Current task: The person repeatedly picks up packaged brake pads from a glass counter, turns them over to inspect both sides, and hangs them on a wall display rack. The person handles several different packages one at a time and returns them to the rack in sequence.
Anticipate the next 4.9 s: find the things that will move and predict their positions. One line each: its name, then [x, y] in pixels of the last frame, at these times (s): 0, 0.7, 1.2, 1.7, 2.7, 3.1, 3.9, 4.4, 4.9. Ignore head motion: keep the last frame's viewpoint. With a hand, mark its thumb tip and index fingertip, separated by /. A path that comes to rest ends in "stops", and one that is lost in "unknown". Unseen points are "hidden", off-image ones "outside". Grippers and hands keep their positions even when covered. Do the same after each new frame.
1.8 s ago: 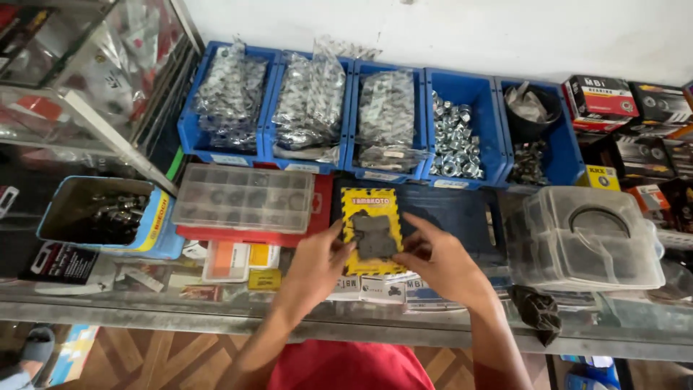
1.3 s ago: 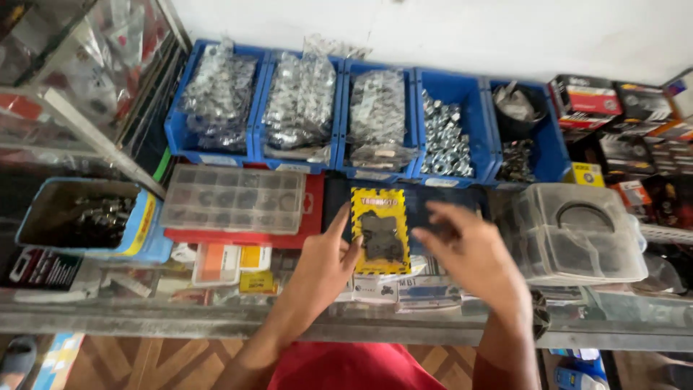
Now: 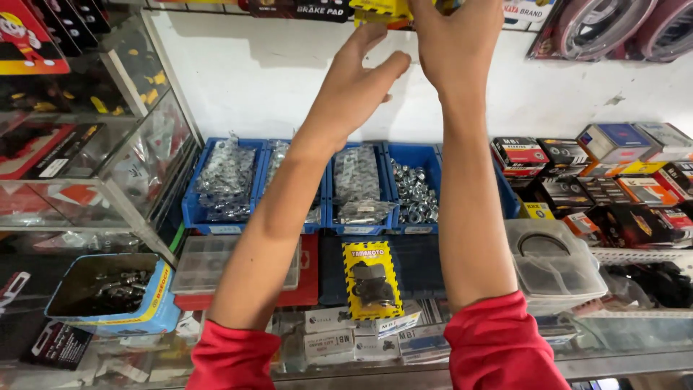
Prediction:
yellow Yamakoto brake pad pack: [388, 9] [414, 32] [367, 231] [359, 278] [374, 277] [374, 277] [374, 277] hidden hidden
yellow and white SFC brake pad pack: hidden hidden hidden hidden outside outside [398, 151] [372, 292] [376, 277]
left hand: [402, 58]/[385, 24] [356, 6]/outside [351, 274]/[354, 248] [346, 294]/[336, 277] [380, 34]/[349, 9] outside [357, 191]/[353, 163] [352, 308]/[345, 284] [351, 255]/[334, 235]
right hand: outside [476, 5]/outside [410, 264]/[410, 249] [390, 303]/[393, 284] outside outside [449, 181]/[454, 172] [400, 312]/[397, 302] [415, 263]/[411, 248]

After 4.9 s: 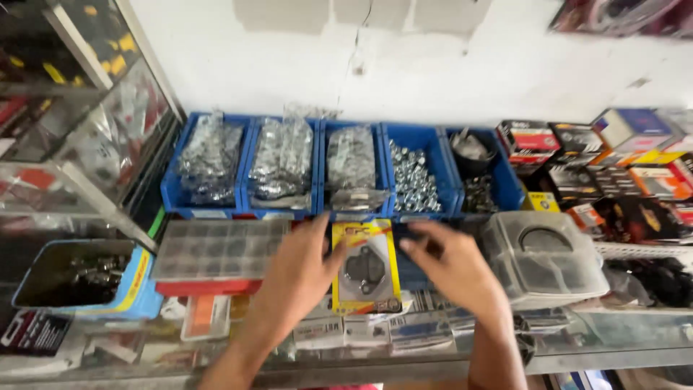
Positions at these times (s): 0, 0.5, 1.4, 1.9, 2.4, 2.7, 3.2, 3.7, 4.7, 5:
orange Kawazono brake pad pack: hidden outside outside outside [387, 166] [362, 259] [363, 251] [374, 256] stops
left hand: [344, 241]/[326, 218] outside outside outside [360, 215]/[350, 176] [349, 291]/[342, 268] [350, 270]/[341, 249] [391, 122]/[368, 77] [422, 2]/outside outside
right hand: [413, 251]/[409, 234] outside outside outside [417, 231]/[418, 186] [391, 303]/[384, 266] [387, 279]/[385, 255] [432, 106]/[431, 72] outside outside

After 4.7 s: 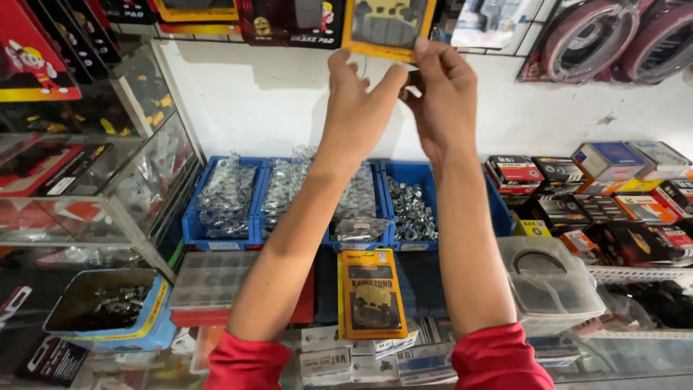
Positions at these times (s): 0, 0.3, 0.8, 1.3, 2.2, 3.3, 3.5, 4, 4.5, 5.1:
orange Kawazono brake pad pack: [388, 19] [398, 13] [409, 35] [391, 201] [370, 289] [370, 289] [370, 289] [370, 289] hidden hidden
orange Kawazono brake pad pack: hidden hidden hidden hidden hidden [411, 58] [413, 65] [383, 181] [370, 295] [364, 291]
left hand: [397, 70]/[349, 51] [363, 57]/[358, 66] [356, 56]/[362, 40] [345, 253]/[351, 253] [358, 290]/[339, 276] [371, 69]/[381, 53] [365, 74]/[378, 59] [343, 230]/[362, 222] [348, 316]/[346, 302] [377, 217]/[356, 181]
right hand: [426, 45]/[412, 53] [437, 56]/[431, 62] [471, 62]/[464, 65] [420, 274]/[416, 275] [418, 258]/[408, 255] [464, 65]/[457, 71] [467, 82]/[460, 88] [436, 259]/[435, 253] [404, 329]/[413, 344] [421, 103]/[409, 93]

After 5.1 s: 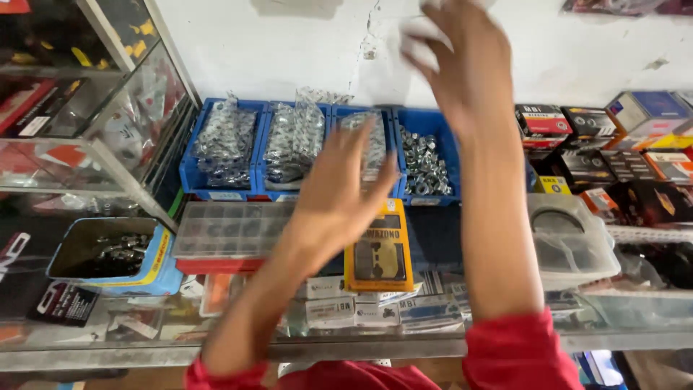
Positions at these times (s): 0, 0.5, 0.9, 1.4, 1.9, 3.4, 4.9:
yellow Yamakoto brake pad pack: hidden hidden outside outside hidden [379, 233] [379, 233]
left hand: [395, 161]/[371, 119] [401, 75]/[384, 29] outside outside [398, 37]/[407, 27] outside [396, 46]/[414, 72]
right hand: [459, 18]/[442, 6] outside outside outside [446, 37]/[461, 24] outside [503, 35]/[529, 10]

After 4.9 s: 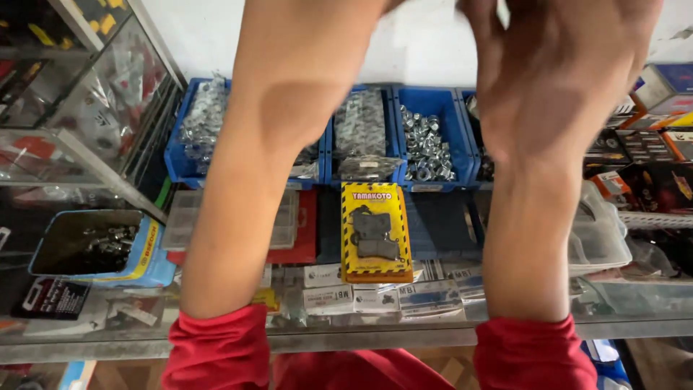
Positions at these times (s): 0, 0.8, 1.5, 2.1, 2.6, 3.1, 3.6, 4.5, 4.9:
blue Osaki pack with red brake pads: hidden hidden hidden hidden hidden hidden outside [416, 15] [400, 86]
left hand: outside/[422, 33] [343, 238]/[338, 206] outside outside [395, 13]/outside outside outside [392, 4]/outside [367, 141]/[374, 155]
right hand: outside [393, 261]/[391, 204] outside outside outside outside outside outside/[540, 24] [501, 133]/[488, 145]

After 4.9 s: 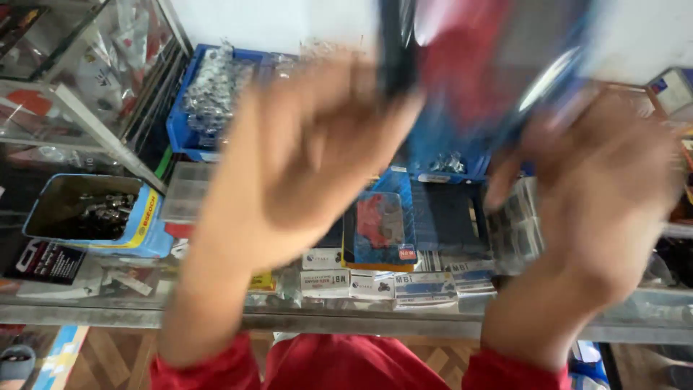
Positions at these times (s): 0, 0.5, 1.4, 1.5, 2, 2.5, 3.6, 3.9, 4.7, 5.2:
blue Osaki pack with red brake pads: [482, 54] [380, 198] [398, 208] [398, 208] [398, 208] [398, 208] hidden hidden hidden hidden
yellow Yamakoto brake pad pack: hidden hidden hidden hidden outside hidden [372, 196] stops
left hand: [415, 121]/[415, 138] [358, 231]/[351, 245] outside outside outside unknown
right hand: [554, 124]/[536, 137] [412, 242]/[426, 267] outside outside outside outside [400, 226]/[408, 165] outside outside outside

